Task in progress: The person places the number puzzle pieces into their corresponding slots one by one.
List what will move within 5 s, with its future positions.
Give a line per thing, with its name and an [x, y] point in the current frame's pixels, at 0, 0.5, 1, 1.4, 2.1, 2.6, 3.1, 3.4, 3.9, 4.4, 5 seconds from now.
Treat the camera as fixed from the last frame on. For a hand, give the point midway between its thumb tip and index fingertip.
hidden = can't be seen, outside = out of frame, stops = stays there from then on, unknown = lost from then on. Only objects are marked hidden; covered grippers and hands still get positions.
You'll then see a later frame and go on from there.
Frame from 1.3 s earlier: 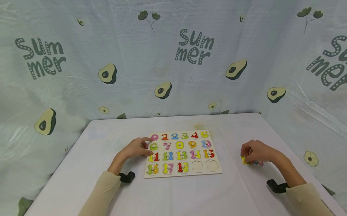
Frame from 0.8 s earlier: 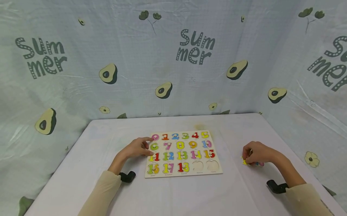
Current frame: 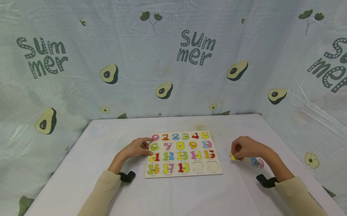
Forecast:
yellow and green number 19 puzzle piece: [236, 158] [220, 158] [207, 159] [202, 162] [198, 167] stops
right hand: [231, 157] [216, 155] [205, 157] [198, 160] [194, 166] [194, 168] [194, 168] [194, 168] [194, 169] [198, 162] [224, 151]

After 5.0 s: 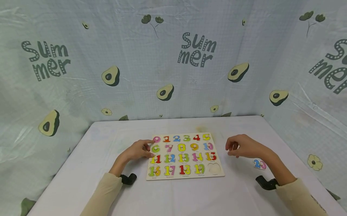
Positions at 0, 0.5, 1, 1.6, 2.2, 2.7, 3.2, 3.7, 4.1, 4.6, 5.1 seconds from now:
blue and pink number 20 puzzle piece: [260, 164] [260, 164] [259, 164] [258, 164] [244, 160] [225, 160] [217, 165] [215, 166] [215, 167] [214, 168] hidden
right hand: [225, 153] [248, 159] [255, 165] [256, 164] [240, 160] [221, 160] [213, 165] [211, 165] stops

